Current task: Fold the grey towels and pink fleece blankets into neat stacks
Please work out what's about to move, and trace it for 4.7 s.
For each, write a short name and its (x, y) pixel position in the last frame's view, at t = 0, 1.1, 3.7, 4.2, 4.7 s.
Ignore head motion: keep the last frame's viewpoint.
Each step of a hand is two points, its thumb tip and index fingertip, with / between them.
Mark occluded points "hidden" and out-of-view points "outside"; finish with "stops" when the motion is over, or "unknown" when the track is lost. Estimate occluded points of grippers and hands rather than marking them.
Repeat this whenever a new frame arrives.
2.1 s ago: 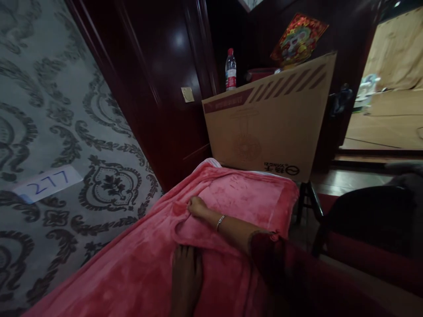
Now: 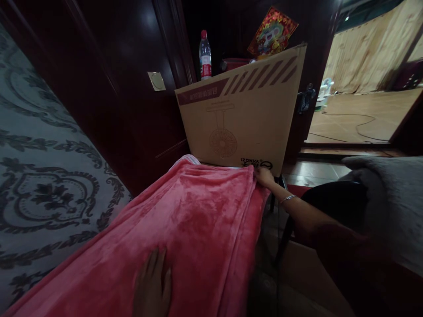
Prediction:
right hand: (253, 175)/(254, 174) (250, 173)/(246, 171) (211, 170)/(215, 171) (227, 176)/(230, 174) (244, 176)/(248, 176)

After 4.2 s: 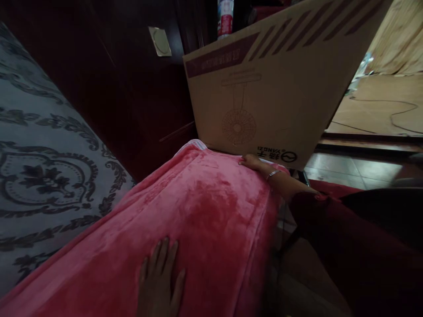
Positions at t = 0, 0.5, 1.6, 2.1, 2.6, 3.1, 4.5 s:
pink fleece blanket: (172, 251) (165, 252) (153, 275) (158, 266) (157, 267) (163, 259) (158, 267)
left hand: (174, 268)/(175, 243) (194, 285)/(206, 261) (226, 281)/(229, 260) (223, 295)/(230, 266) outside/(202, 284) (190, 309)/(199, 279) (209, 238)/(206, 211)
right hand: (237, 165)/(240, 163) (258, 167)/(263, 166) (268, 164)/(264, 165) (273, 170)/(265, 166) (268, 168)/(263, 165) (269, 162)/(265, 163) (232, 178)/(231, 168)

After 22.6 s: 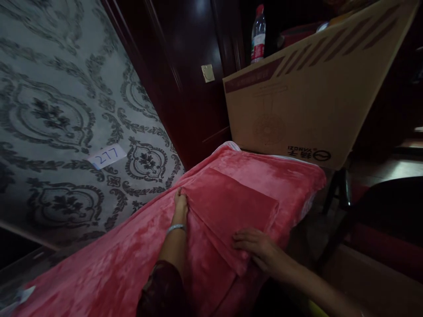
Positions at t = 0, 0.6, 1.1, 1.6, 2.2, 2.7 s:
pink fleece blanket: (175, 255) (177, 247) (177, 251) (176, 254) (174, 251) (181, 244)
right hand: (246, 253)/(231, 248) (244, 249)/(229, 243) (234, 203)/(226, 195) (223, 197)/(219, 188) (208, 177)/(205, 172) (203, 186)/(202, 181)

